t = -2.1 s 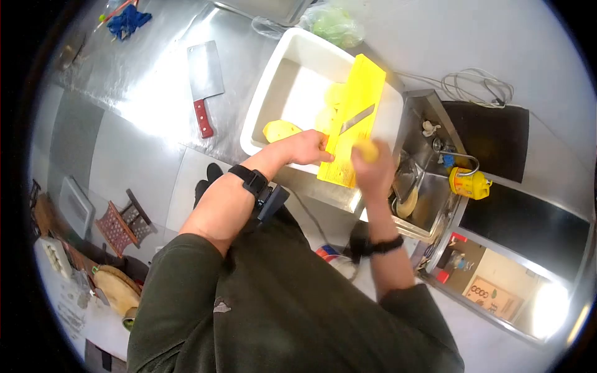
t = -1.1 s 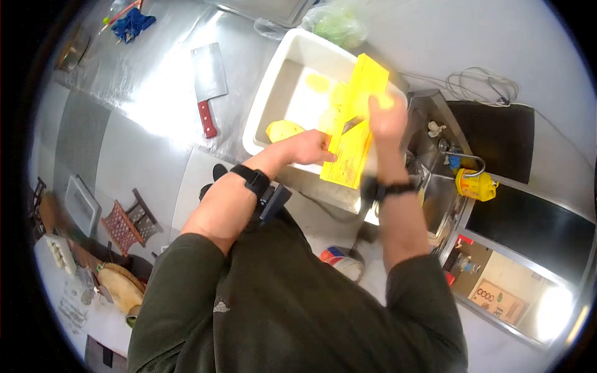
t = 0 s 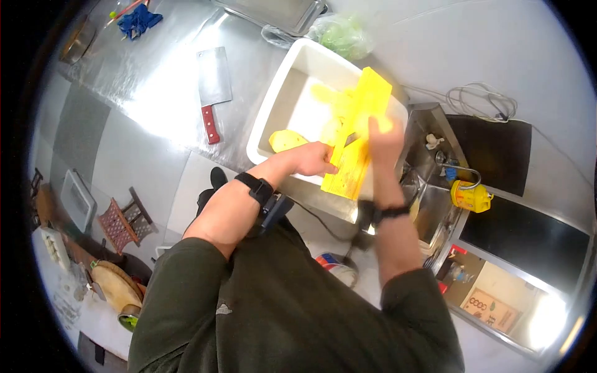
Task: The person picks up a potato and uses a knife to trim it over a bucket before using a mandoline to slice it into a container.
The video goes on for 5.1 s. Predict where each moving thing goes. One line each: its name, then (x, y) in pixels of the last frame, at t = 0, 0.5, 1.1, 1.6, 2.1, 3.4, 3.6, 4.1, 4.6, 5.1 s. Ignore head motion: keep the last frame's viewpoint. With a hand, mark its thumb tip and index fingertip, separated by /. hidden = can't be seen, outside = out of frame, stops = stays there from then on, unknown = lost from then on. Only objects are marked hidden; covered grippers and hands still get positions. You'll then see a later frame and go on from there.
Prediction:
small peeled potato piece: (382, 123) (386, 109) (368, 166) (364, 169) (386, 106) (373, 134) (361, 176) (363, 168) (368, 155) (377, 131)
right hand: (371, 117)/(386, 115) (376, 102)/(392, 102) (360, 160)/(375, 155) (358, 167)/(368, 158) (380, 100)/(389, 99) (366, 130)/(375, 126) (353, 169)/(363, 164) (355, 163)/(364, 159) (360, 150)/(366, 147) (371, 124)/(372, 124)

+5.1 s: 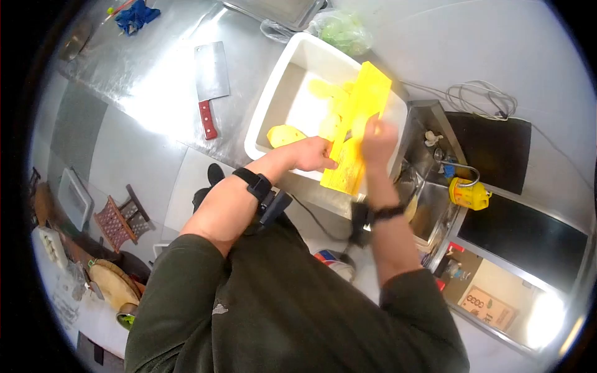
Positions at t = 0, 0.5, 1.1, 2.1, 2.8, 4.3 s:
small peeled potato piece: (377, 127) hidden hidden (364, 161) hidden hidden
right hand: (371, 119)/(372, 120) (374, 104)/(374, 107) (378, 100)/(376, 104) (360, 153)/(368, 155) (367, 135)/(371, 139) (364, 131)/(369, 137)

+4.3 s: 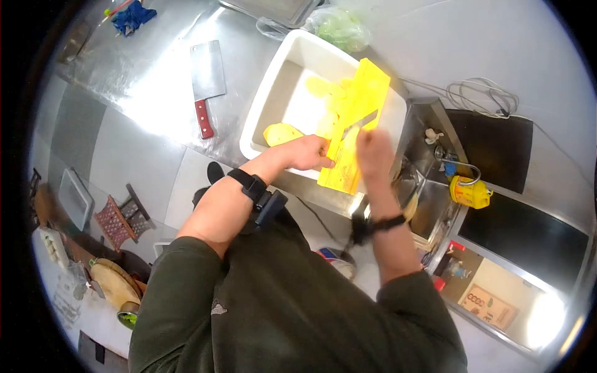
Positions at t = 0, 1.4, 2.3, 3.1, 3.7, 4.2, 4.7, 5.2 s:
right hand: (362, 129)/(367, 136) (355, 157)/(364, 162) (369, 94)/(380, 103) (353, 137)/(363, 145) (351, 170)/(358, 156) (354, 171)/(354, 156) (346, 167)/(353, 155) (345, 168)/(351, 157)

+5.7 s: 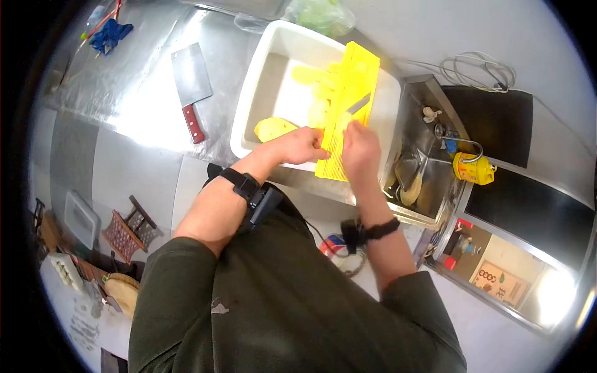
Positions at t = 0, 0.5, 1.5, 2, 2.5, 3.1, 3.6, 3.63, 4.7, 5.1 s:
small peeled potato piece: hidden hidden hidden hidden hidden (376, 144) (347, 144) (347, 144) (384, 190) (375, 273)
yellow mandoline slicer: (348, 111) (349, 112) (348, 111) (349, 113) (350, 114) (352, 114) (354, 117) (354, 117) (361, 123) (360, 128)
left hand: (327, 151)/(316, 147) (328, 154)/(316, 148) (327, 154)/(316, 149) (326, 154)/(315, 149) (327, 154)/(318, 149) (327, 154)/(319, 149) (328, 154)/(320, 151) (328, 154)/(320, 151) (325, 150)/(323, 146) (327, 149)/(328, 145)
right hand: (348, 129)/(350, 120) (354, 101)/(357, 96) (350, 155)/(349, 158) (356, 132)/(355, 132) (366, 79)/(365, 81) (376, 140)/(378, 134) (345, 147)/(352, 134) (346, 146)/(353, 133) (394, 190)/(390, 183) (373, 269)/(373, 271)

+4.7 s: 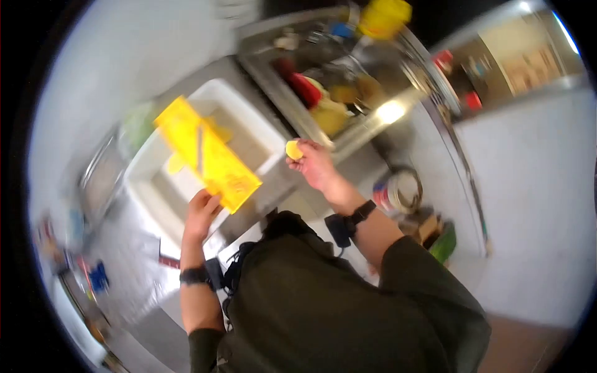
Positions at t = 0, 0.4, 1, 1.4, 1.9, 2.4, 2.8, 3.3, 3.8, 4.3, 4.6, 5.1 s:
small peeled potato piece: (294, 150) (412, 190) hidden hidden hidden hidden hidden hidden hidden hidden hidden hidden
yellow mandoline slicer: (206, 154) (211, 155) (194, 159) (199, 155) (240, 114) (244, 120) (234, 125) (200, 158) (203, 153) stops
large peeled potato: (201, 175) (201, 175) (201, 175) (201, 175) (210, 173) (215, 174) (163, 199) (161, 212) (149, 270) (163, 336) (161, 333) (206, 280)
cleaver with red handle: (168, 261) (168, 261) (168, 261) (168, 261) (168, 261) (168, 261) (168, 261) (168, 261) (168, 261) (147, 253) (141, 243) (205, 160)
left hand: (217, 194)/(218, 191) (216, 192)/(219, 186) (201, 215)/(196, 214) (192, 217)/(182, 207) (208, 174)/(192, 178) (216, 165)/(198, 168) (158, 197)/(150, 192) (163, 214)/(139, 206) (136, 274)/(135, 262) (156, 349)/(149, 330) (158, 340)/(153, 330) (221, 294)/(194, 266)
right hand: (299, 141)/(293, 139) (406, 189)/(410, 190) (283, 159)/(285, 143) (228, 171)/(234, 153) (272, 125)/(271, 131) (272, 130)/(273, 130) (262, 134)/(263, 132) (221, 179)/(215, 154) (164, 283)/(144, 255) (168, 280)/(159, 266) (159, 269)/(155, 256) (229, 242)/(232, 234)

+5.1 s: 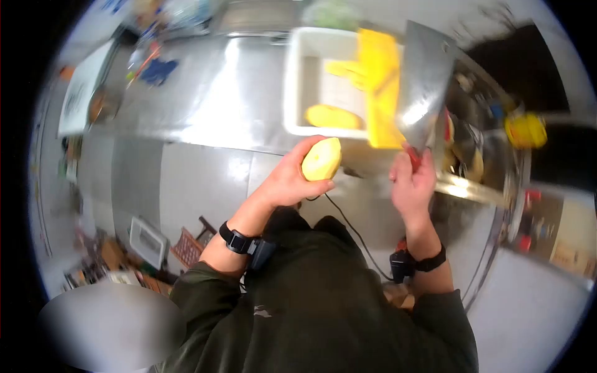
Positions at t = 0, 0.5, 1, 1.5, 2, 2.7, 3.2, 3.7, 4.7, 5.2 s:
large peeled potato: (322, 159) (458, 263) (473, 279) (467, 284) (464, 284) (460, 289) (473, 273) (480, 259) (268, 235) (343, 120)
cleaver with red handle: (424, 93) (462, 276) (468, 288) (459, 291) (444, 283) (454, 302) (452, 302) (468, 246) (258, 111) (254, 86)
left hand: (332, 182)/(326, 139) (450, 268)/(449, 252) (465, 283)/(465, 277) (459, 287)/(459, 282) (457, 286)/(458, 278) (452, 289)/(458, 281) (470, 272)/(468, 264) (476, 253)/(470, 236) (250, 242)/(241, 207) (346, 127)/(326, 93)
right hand: (398, 153)/(399, 151) (457, 292)/(461, 291) (458, 304)/(460, 305) (451, 305)/(452, 306) (437, 293)/(436, 295) (446, 312)/(446, 311) (441, 310)/(440, 312) (457, 261)/(460, 256) (258, 142)/(261, 135) (356, 138)/(349, 121)

